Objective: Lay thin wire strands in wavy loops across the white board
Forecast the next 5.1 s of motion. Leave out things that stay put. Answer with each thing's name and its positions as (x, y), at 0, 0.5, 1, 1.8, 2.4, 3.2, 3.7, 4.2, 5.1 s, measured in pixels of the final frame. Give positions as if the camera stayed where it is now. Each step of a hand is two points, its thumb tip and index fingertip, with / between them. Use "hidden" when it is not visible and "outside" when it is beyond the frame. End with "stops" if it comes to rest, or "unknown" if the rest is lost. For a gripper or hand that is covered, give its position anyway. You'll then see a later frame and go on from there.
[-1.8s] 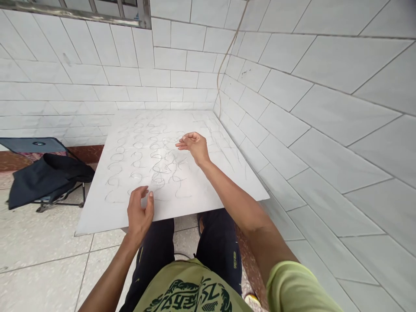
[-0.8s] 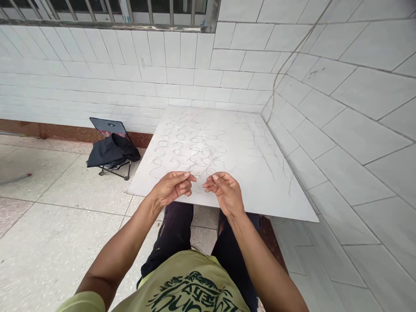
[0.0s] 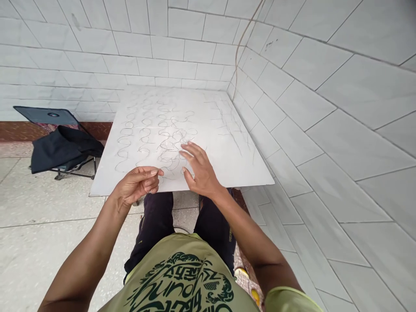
thin wire strand: (168, 172) (166, 175) (167, 176) (169, 182) (164, 182) (167, 170) (170, 172) (173, 168) (174, 169)
left hand: (158, 173)/(163, 175) (155, 183)/(158, 186) (150, 180)/(152, 181) (160, 184)/(163, 187) (160, 186)/(166, 188) (160, 174)/(167, 180) (167, 176)/(172, 186) (170, 176)/(171, 164) (165, 170)/(167, 162)
right hand: (183, 170)/(176, 156) (177, 174)/(167, 176) (183, 180)/(177, 177) (175, 190)/(173, 174) (172, 187)/(161, 179) (176, 179)/(170, 171) (178, 177)/(172, 170) (181, 175)/(178, 167) (183, 171)/(178, 167)

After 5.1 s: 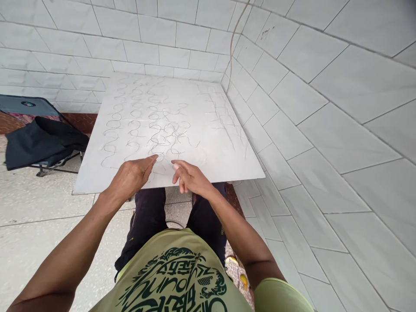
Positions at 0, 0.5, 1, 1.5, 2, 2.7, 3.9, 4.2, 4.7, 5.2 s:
thin wire strand: (164, 165) (164, 166) (163, 167) (164, 170) (161, 169) (161, 167) (157, 167) (156, 166) (155, 165) (153, 163)
left hand: (155, 165)/(158, 157) (154, 164)/(157, 155) (158, 163)/(163, 154) (151, 158)/(166, 160) (154, 165)/(161, 163) (154, 158)/(159, 162) (154, 157)/(157, 161) (154, 157)/(156, 161) (153, 150)/(158, 156) (145, 143)/(155, 150)
right hand: (174, 167)/(170, 163) (178, 172)/(174, 179) (174, 177)/(171, 183) (173, 177)/(168, 183) (175, 181)/(168, 184) (176, 176)/(166, 174) (172, 188)/(170, 179) (179, 191)/(170, 179) (177, 183)/(176, 178) (184, 180)/(180, 177)

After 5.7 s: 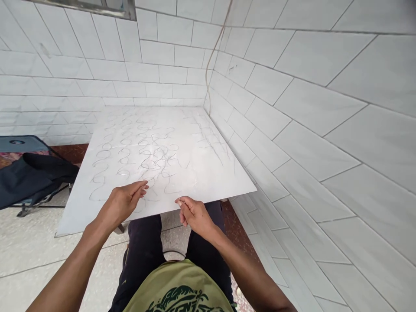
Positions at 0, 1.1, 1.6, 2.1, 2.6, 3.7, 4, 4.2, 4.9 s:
thin wire strand: hidden hidden hidden (182, 125) (174, 130) (168, 178) (167, 184) (165, 188) (168, 188)
left hand: (147, 189)/(149, 182) (155, 209)/(160, 195) unknown
right hand: (179, 203)/(175, 206) (187, 116)/(184, 118) (187, 121)/(187, 123) (182, 126)/(182, 127) (174, 130)/(174, 130) (173, 166)/(175, 171) (173, 173)/(176, 177) (171, 176)/(173, 181) (173, 174)/(176, 179)

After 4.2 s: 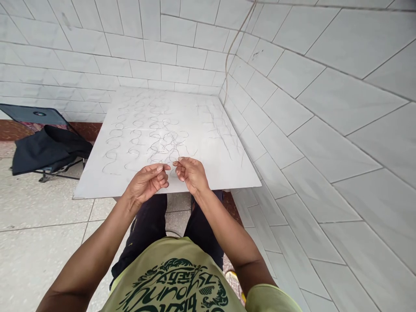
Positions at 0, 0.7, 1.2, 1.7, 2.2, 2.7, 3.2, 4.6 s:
thin wire strand: (172, 167) (174, 169) (172, 172) (168, 169) (167, 171) stops
left hand: (164, 169)/(169, 169) (164, 173)/(172, 173) (166, 176)/(170, 177) (157, 176)/(161, 176) (159, 180)/(162, 179) (152, 179)/(158, 178) (150, 178)/(153, 178) (152, 172)/(161, 177)
right hand: (178, 157)/(179, 162) (181, 157)/(182, 162) (179, 161)/(181, 163) (177, 163)/(179, 152) (171, 161)/(173, 167) (179, 163)/(183, 149) (173, 176)/(176, 175) (172, 180)/(168, 167)

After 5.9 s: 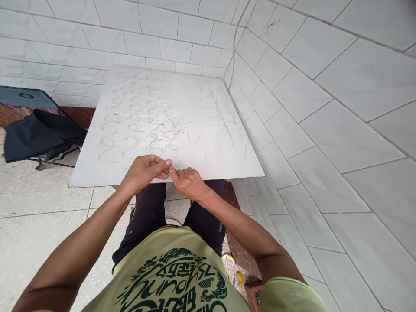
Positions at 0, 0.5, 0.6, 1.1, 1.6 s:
left hand: (172, 161)/(167, 167) (171, 161)/(165, 170) (168, 157)/(164, 170) (169, 167)/(167, 172) (158, 167)/(165, 165)

